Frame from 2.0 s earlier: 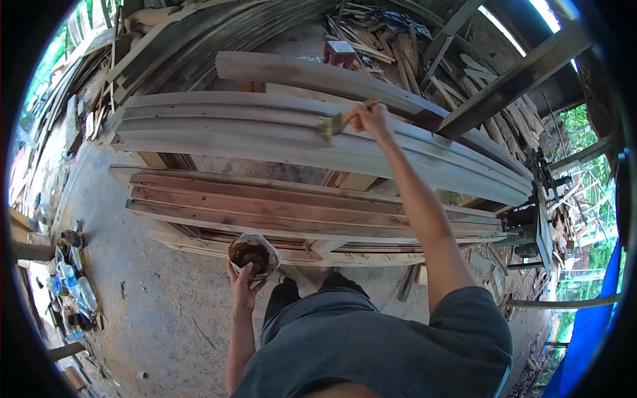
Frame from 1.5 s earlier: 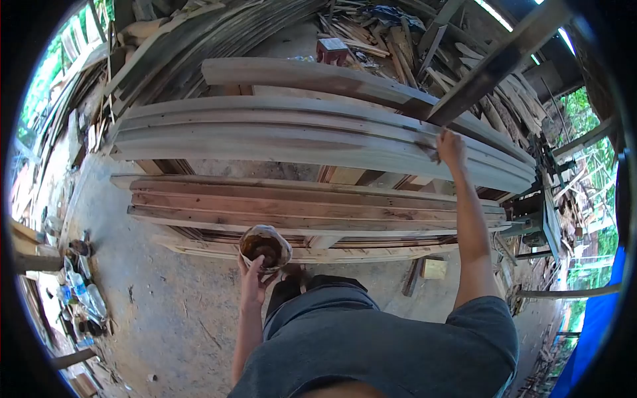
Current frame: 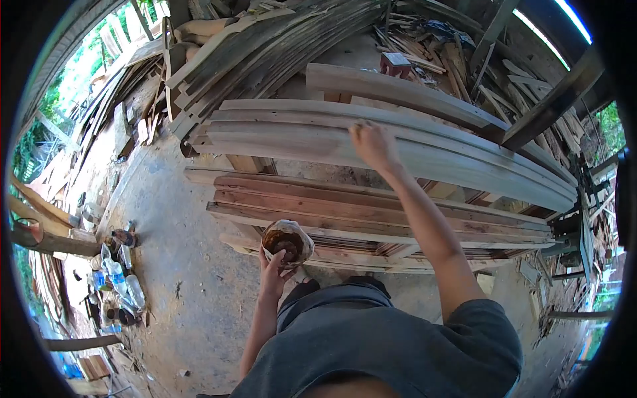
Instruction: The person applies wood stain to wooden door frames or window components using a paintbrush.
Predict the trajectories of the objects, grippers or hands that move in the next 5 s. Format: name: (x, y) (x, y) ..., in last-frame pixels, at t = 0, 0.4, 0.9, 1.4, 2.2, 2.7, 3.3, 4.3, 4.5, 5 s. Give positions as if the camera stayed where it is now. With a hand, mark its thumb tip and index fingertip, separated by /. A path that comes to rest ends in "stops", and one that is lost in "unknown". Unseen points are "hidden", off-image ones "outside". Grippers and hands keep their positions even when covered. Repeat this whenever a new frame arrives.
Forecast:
wooden-handled paintbrush: (356, 129) (325, 128) (468, 145) (370, 113) (480, 148) (340, 202) (409, 144) (346, 92) (293, 87) (205, 96)
small tub of brown wood stain: (287, 244) (271, 247) (282, 240) (293, 242) (315, 238) (310, 234) (292, 230) (258, 227) (246, 226) (203, 234)
left hand: (283, 253)/(267, 241) (265, 255)/(257, 243) (276, 249)/(266, 236) (289, 249)/(273, 237) (311, 246)/(297, 232) (307, 242)/(286, 225) (285, 239)/(272, 223) (252, 234)/(241, 226) (239, 233)/(230, 227) (198, 240)/(194, 237)
right hand: (352, 127)/(360, 131) (332, 115)/(332, 131) (471, 133)/(474, 141) (365, 108)/(372, 120) (482, 141)/(484, 145) (344, 196)/(341, 197) (421, 134)/(415, 145) (343, 91)/(350, 95) (289, 90)/(299, 93) (203, 86)/(209, 95)

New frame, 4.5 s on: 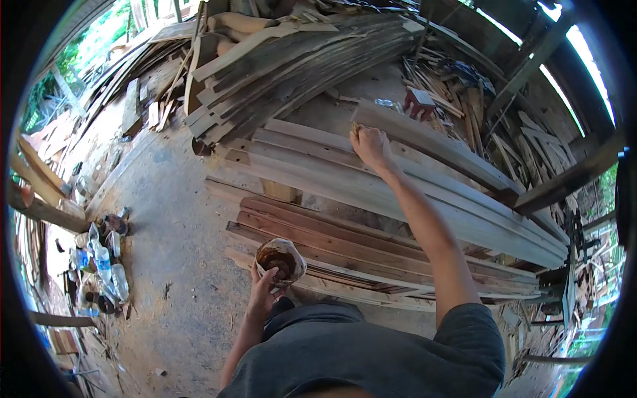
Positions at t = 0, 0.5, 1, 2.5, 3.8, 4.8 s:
wooden-handled paintbrush: (355, 129) (255, 111) (397, 164) (232, 252) (274, 205) (270, 216)
small tub of brown wood stain: (280, 263) (228, 261) (232, 245) (227, 264) (200, 263) (215, 263)
left hand: (275, 271)/(260, 258) (224, 268)/(214, 260) (225, 253)/(218, 242) (223, 274)/(213, 263) (195, 267)/(194, 265) (210, 268)/(207, 263)
right hand: (352, 132)/(359, 137) (256, 99)/(260, 111) (402, 150)/(402, 161) (232, 251)/(233, 248) (279, 201)/(277, 203) (270, 224)/(272, 219)

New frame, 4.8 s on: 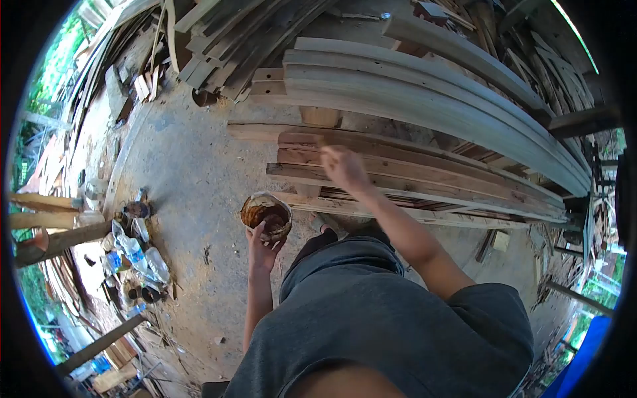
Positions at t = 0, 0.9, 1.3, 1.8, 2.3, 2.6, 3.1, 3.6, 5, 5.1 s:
wooden-handled paintbrush: (322, 147) (465, 184) (377, 172) (309, 170) (313, 175) (267, 162) (410, 180) (394, 182) (476, 203) (490, 204)
small tub of brown wood stain: (266, 216) (309, 208) (281, 228) (262, 235) (250, 218) (246, 224) (266, 202) (312, 187) (373, 206) (378, 206)
left hand: (262, 224)/(255, 218) (306, 215)/(299, 210) (279, 236)/(270, 232) (259, 241)/(256, 238) (246, 223)/(242, 220) (243, 229)/(241, 227) (261, 208)/(258, 203) (305, 195)/(294, 185) (374, 215)/(350, 198) (379, 215)/(355, 199)
right hand: (324, 156)/(325, 151) (465, 184)/(468, 180) (373, 177)/(373, 167) (311, 173)/(310, 166) (314, 183)/(314, 175) (267, 163)/(266, 162) (410, 179)/(413, 174) (402, 190)/(402, 188) (478, 203)/(478, 201) (488, 204)/(492, 201)

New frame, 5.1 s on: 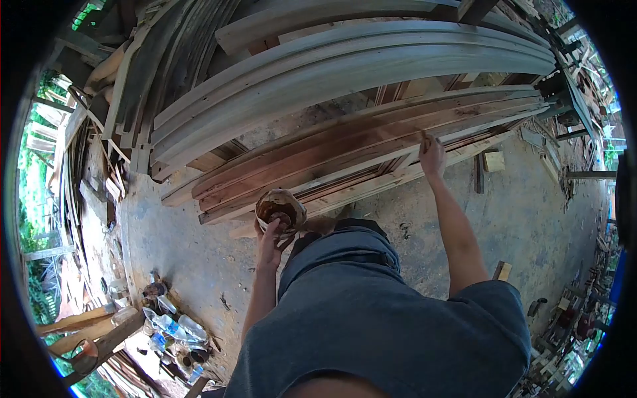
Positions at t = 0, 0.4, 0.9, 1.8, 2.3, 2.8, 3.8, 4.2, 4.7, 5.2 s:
wooden-handled paintbrush: (424, 140) (328, 165) (381, 138) (425, 111) (367, 110) (392, 128) (458, 132) (440, 140) (475, 128) (443, 135)
small tub of brown wood stain: (280, 212) (273, 214) (271, 214) (293, 208) (316, 201) (315, 196) (342, 189) (412, 176) (411, 175) (398, 172)
left hand: (278, 222)/(260, 215) (272, 224)/(256, 218) (269, 223)/(256, 218) (289, 216)/(275, 210) (315, 211)/(300, 205) (312, 204)/(300, 198) (341, 194)/(327, 188) (415, 182)/(397, 175) (416, 179)/(389, 174) (401, 181)/(375, 173)
right hand: (421, 142)/(425, 136) (323, 170)/(324, 162) (389, 142)/(391, 136) (421, 109)/(426, 108) (365, 106)/(365, 108) (399, 129)/(399, 128) (459, 131)/(458, 129) (446, 142)/(441, 138) (479, 132)/(476, 128) (446, 138)/(440, 136)

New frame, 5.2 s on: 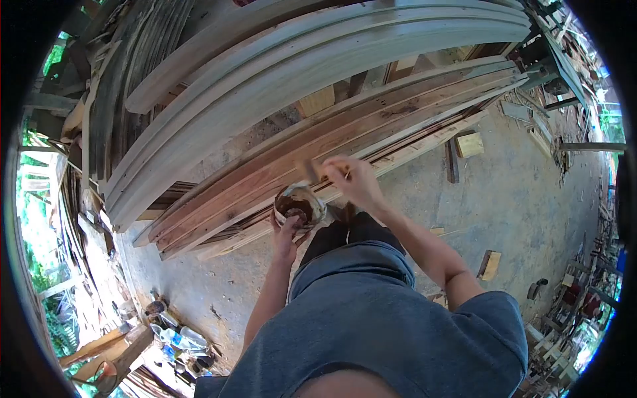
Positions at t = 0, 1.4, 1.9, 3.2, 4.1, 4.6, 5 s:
wooden-handled paintbrush: (322, 171) (346, 146) (410, 94) (381, 122) (393, 133) (463, 106) (420, 166)
small tub of brown wood stain: (299, 207) (283, 224) (311, 210) (321, 205) (351, 195) (350, 185) (379, 176)
left hand: (296, 220)/(277, 210) (283, 232)/(269, 230) (313, 220)/(302, 217) (321, 212)/(311, 212) (356, 201)/(345, 203) (353, 194)/(337, 192) (381, 186)/(353, 176)
right hand: (324, 176)/(320, 172) (348, 145)/(347, 144) (411, 96)/(415, 95) (384, 124)/(384, 121) (399, 144)/(396, 136) (462, 106)/(464, 103) (423, 167)/(418, 159)

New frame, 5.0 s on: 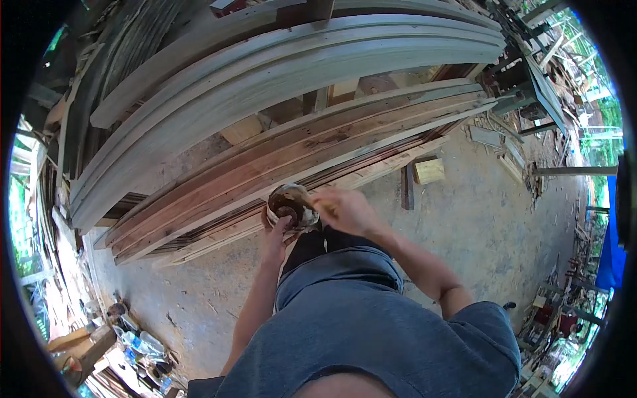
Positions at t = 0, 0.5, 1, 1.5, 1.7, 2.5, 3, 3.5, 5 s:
wooden-handled paintbrush: (317, 204) (327, 157) (408, 120) (391, 122) (348, 128) (338, 105) (379, 100) (399, 106) (431, 124)
small tub of brown wood stain: (292, 208) (284, 214) (322, 195) (331, 190) (325, 193) (319, 194) (319, 194) (362, 155) (389, 161)
left hand: (289, 219)/(268, 206) (280, 223)/(262, 217) (323, 202)/(310, 201) (335, 197)/(318, 197) (328, 201)/(313, 201) (324, 201)/(301, 205) (324, 199)/(303, 202) (367, 160)/(347, 160) (392, 165)/(372, 160)
right hand: (320, 205)/(316, 197) (330, 158)/(328, 154) (413, 119)/(413, 119) (390, 134)/(389, 124) (351, 128)/(348, 127) (337, 107)/(338, 106) (381, 100)/(382, 100) (405, 108)/(402, 107) (438, 123)/(436, 121)

